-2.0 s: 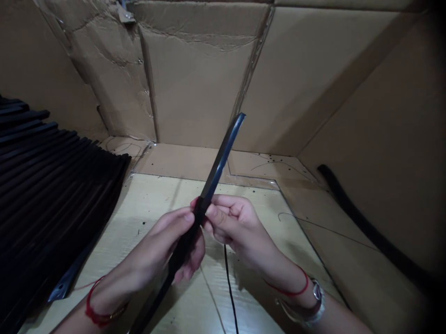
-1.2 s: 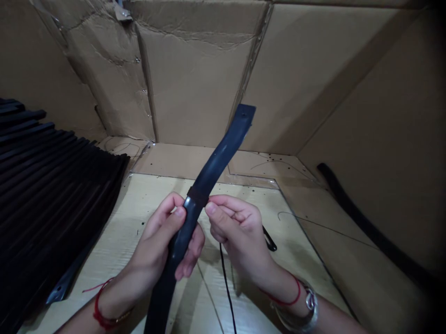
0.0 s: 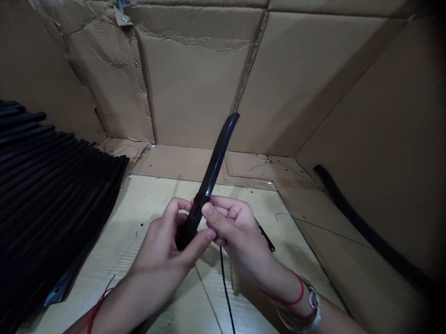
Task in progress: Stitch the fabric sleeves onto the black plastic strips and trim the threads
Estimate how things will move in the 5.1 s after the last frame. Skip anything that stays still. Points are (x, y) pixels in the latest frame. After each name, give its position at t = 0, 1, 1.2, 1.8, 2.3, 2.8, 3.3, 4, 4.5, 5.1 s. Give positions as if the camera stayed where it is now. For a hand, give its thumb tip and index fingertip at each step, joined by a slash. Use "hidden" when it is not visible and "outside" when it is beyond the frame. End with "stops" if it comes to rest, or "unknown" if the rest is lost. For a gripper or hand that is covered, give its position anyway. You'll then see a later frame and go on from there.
curved black plastic strip with dark wrapping: (199, 204) (197, 209) (196, 212) (201, 215) (188, 214) (197, 217) (195, 212) stops
left hand: (212, 227)/(200, 213) (208, 218)/(205, 232) (201, 218)/(206, 244) (195, 219)/(211, 254) (191, 212)/(194, 233) (189, 209)/(206, 241) (196, 217)/(205, 243) (197, 214)/(199, 230) (190, 205)/(202, 234) (184, 218)/(182, 262)
right hand: (202, 202)/(193, 206) (197, 203)/(193, 205) (201, 204)/(196, 212) (205, 210)/(189, 209) (195, 202)/(198, 209) (199, 212)/(189, 212) (201, 206)/(198, 211) (199, 204)/(190, 213) (199, 202)/(188, 204) (202, 214)/(187, 214)

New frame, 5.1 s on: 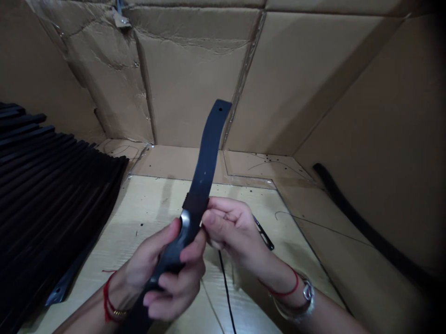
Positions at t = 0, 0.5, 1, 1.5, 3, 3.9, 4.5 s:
left hand: (182, 217)/(181, 259) (204, 225)/(205, 234) (181, 208)/(193, 240) (189, 213)/(206, 240) (187, 208)/(204, 248) (190, 206)/(202, 245) (188, 206)/(199, 242)
right hand: (200, 212)/(186, 212) (199, 203)/(191, 209) (198, 203)/(185, 210) (199, 205)/(190, 205) (203, 206)/(188, 203) (195, 206)/(201, 228) (197, 204)/(193, 220)

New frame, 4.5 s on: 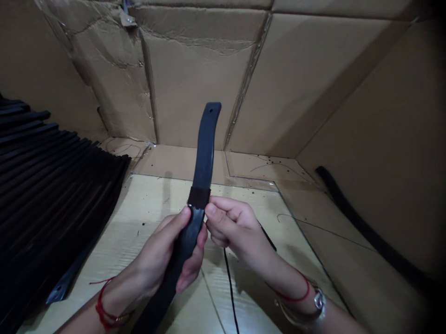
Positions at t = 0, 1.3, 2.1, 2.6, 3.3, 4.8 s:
curved black plastic strip with dark wrapping: (196, 212) (210, 203) (195, 213) (197, 212) (200, 208) (205, 210)
thin dark cord: (229, 281) (238, 284) (229, 290) (227, 287) (240, 289) (231, 295)
left hand: (193, 207)/(204, 244) (194, 210)/(211, 242) (184, 209)/(190, 254) (188, 207)/(199, 253) (192, 214)/(203, 258) (192, 208)/(189, 266)
right hand: (204, 205)/(199, 222) (202, 212)/(197, 218) (202, 215)/(199, 224) (204, 209)/(200, 221) (210, 213)/(202, 224) (209, 214)/(189, 209)

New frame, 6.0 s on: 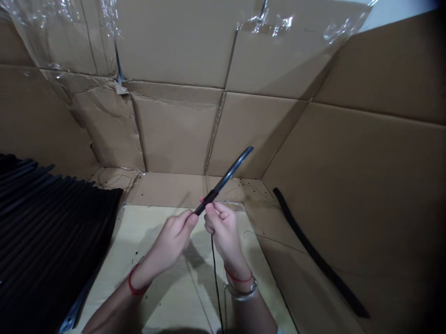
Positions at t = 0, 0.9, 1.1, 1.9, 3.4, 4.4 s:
left hand: (197, 213)/(194, 229) (201, 220)/(195, 231) (200, 221)/(194, 238) (205, 226)/(201, 242) (196, 217)/(195, 226) (203, 221)/(198, 229)

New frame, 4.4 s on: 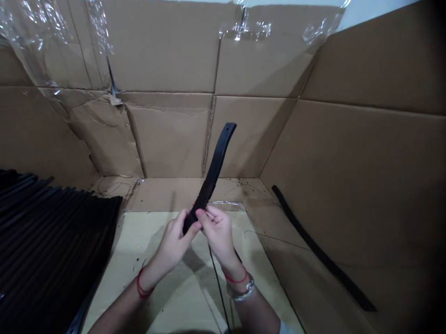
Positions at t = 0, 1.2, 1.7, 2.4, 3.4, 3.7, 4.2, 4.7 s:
curved black plastic strip with dark wrapping: (202, 199) (201, 199) (207, 198) (201, 218) (202, 204) (220, 215) (208, 223) (202, 212)
thin dark cord: (217, 280) (212, 277) (218, 282) (218, 283) (215, 283) (232, 288) (224, 289) (218, 283)
left hand: (197, 223)/(194, 231) (190, 218)/(191, 233) (191, 217)/(192, 230) (191, 223)/(194, 242) (190, 218)/(196, 243) (203, 232)/(209, 260) (192, 233)/(193, 272) (193, 224)/(199, 239)
right hand: (199, 210)/(192, 210) (194, 213)/(191, 217) (199, 211)/(195, 216) (196, 219)/(190, 218) (194, 216)/(194, 223) (220, 213)/(216, 216) (215, 226)/(201, 219) (202, 213)/(204, 228)

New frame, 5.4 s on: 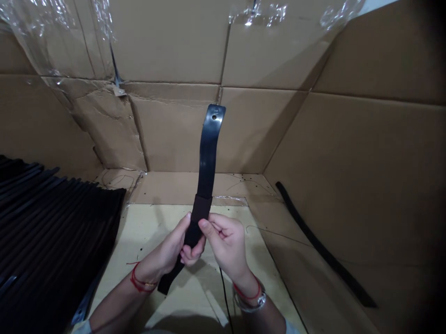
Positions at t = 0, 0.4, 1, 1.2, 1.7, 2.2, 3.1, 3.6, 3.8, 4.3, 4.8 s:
curved black plastic strip with dark wrapping: (201, 207) (202, 213) (206, 201) (212, 209) (208, 200) (214, 209) (207, 210) (197, 208) (203, 193) (200, 200) (206, 205)
thin dark cord: (225, 292) (225, 297) (222, 280) (219, 281) (222, 286) (222, 287) (218, 286) (226, 284) (229, 284) (217, 279) (219, 274)
left hand: (192, 210)/(195, 250) (193, 215)/(193, 257) (193, 212)/(197, 229) (194, 216)/(196, 232) (200, 222)/(199, 230) (204, 235)/(201, 238) (202, 227)/(199, 240) (201, 224)/(197, 228) (198, 220)/(185, 225) (195, 223)/(189, 228) (200, 220)/(201, 235)
right hand: (198, 216)/(199, 237) (199, 221)/(200, 243) (199, 211)/(196, 205) (197, 211)/(194, 215) (200, 215)/(197, 210) (200, 226)/(191, 218) (200, 214)/(193, 216) (204, 208)/(200, 213) (206, 208)/(206, 217) (196, 213)/(192, 213) (203, 214)/(194, 210)

